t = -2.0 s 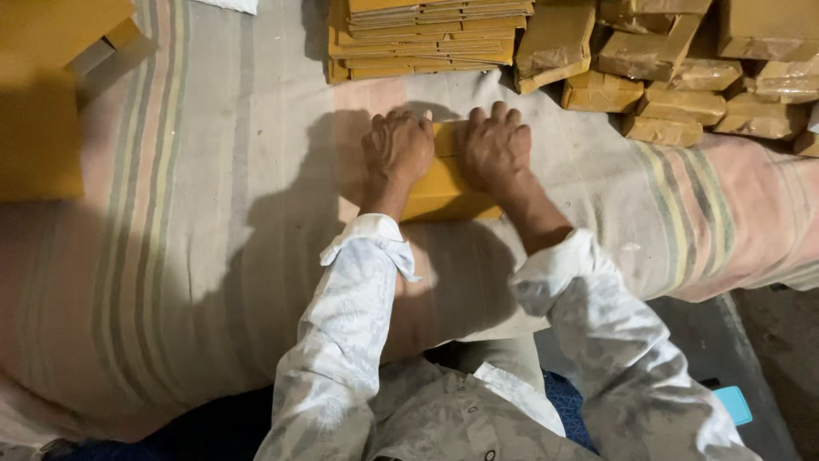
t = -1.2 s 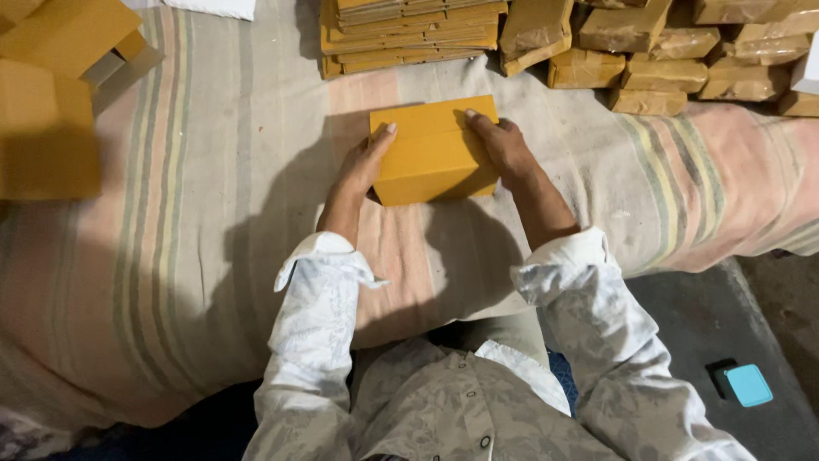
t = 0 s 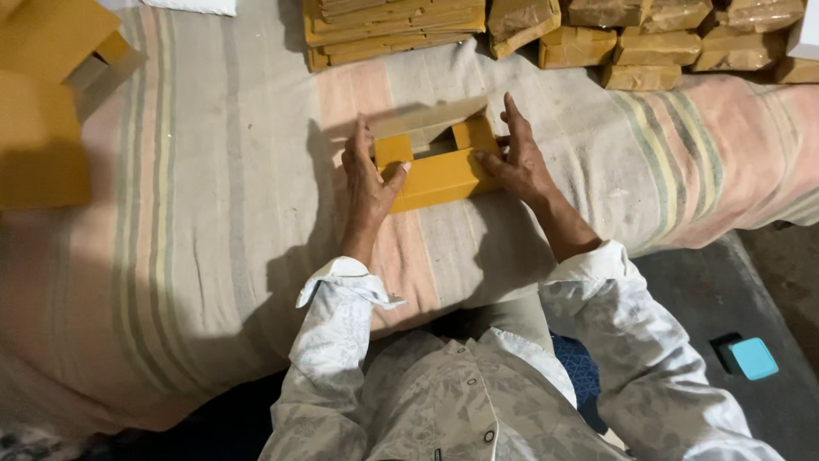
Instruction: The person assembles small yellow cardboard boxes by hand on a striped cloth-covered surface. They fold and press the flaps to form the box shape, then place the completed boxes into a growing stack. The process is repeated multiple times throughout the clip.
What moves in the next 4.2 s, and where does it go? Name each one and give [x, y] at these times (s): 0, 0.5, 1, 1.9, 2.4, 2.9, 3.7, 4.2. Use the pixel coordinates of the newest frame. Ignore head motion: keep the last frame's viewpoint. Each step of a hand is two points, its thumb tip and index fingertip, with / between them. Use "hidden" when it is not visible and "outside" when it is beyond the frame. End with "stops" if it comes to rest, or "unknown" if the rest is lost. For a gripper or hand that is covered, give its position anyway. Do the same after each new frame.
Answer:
small yellow cardboard box: [435, 159] [443, 155] [418, 169] [440, 169] [432, 172] [434, 171] [429, 171] [444, 165]
left hand: [405, 164]/[365, 121] [381, 168]/[378, 146] [394, 153]/[383, 134] [436, 132]/[423, 133] [413, 128]/[401, 137] [396, 124]/[393, 132] [395, 123]/[393, 136] [436, 156]/[429, 124]
right hand: [479, 154]/[506, 93] [387, 162]/[390, 130] [442, 137]/[456, 125] [454, 139]/[470, 135] [450, 137]/[465, 129] [403, 138]/[413, 136] [431, 127]/[442, 135] [439, 193]/[459, 126]

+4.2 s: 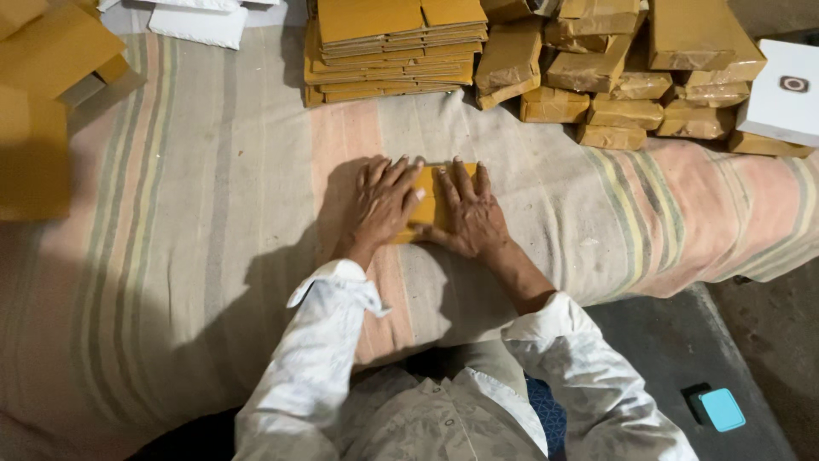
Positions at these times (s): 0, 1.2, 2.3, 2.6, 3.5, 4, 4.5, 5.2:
left hand: [421, 193]/[415, 163] [423, 236]/[413, 177] [414, 201]/[387, 172] [422, 173]/[411, 166] [419, 162]/[412, 163] [408, 158]/[401, 166] [413, 184]/[397, 160] [420, 233]/[395, 185]
right hand: [421, 229]/[444, 167] [450, 231]/[451, 174] [439, 226]/[458, 174] [441, 212]/[458, 171] [440, 157]/[453, 160] [435, 158]/[447, 163] [438, 193]/[458, 163] [444, 240]/[455, 170]

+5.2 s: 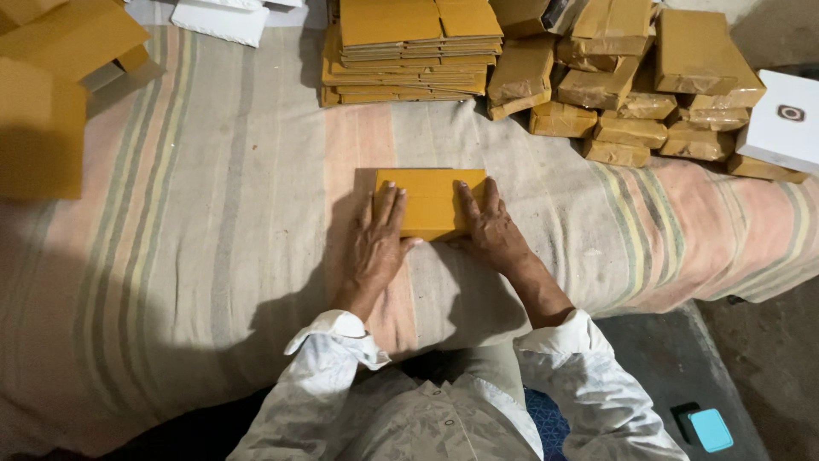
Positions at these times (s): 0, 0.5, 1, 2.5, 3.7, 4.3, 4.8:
left hand: [422, 238]/[400, 189] [469, 186]/[464, 160] [410, 180]/[389, 156] [410, 175]/[393, 178] [411, 175]/[388, 173] [405, 205]/[371, 179] [404, 225]/[382, 182]
right hand: [446, 246]/[460, 177] [459, 226]/[477, 184] [454, 224]/[478, 185] [462, 178]/[476, 173] [457, 176]/[472, 166] [450, 202]/[485, 196] [472, 228]/[478, 197]

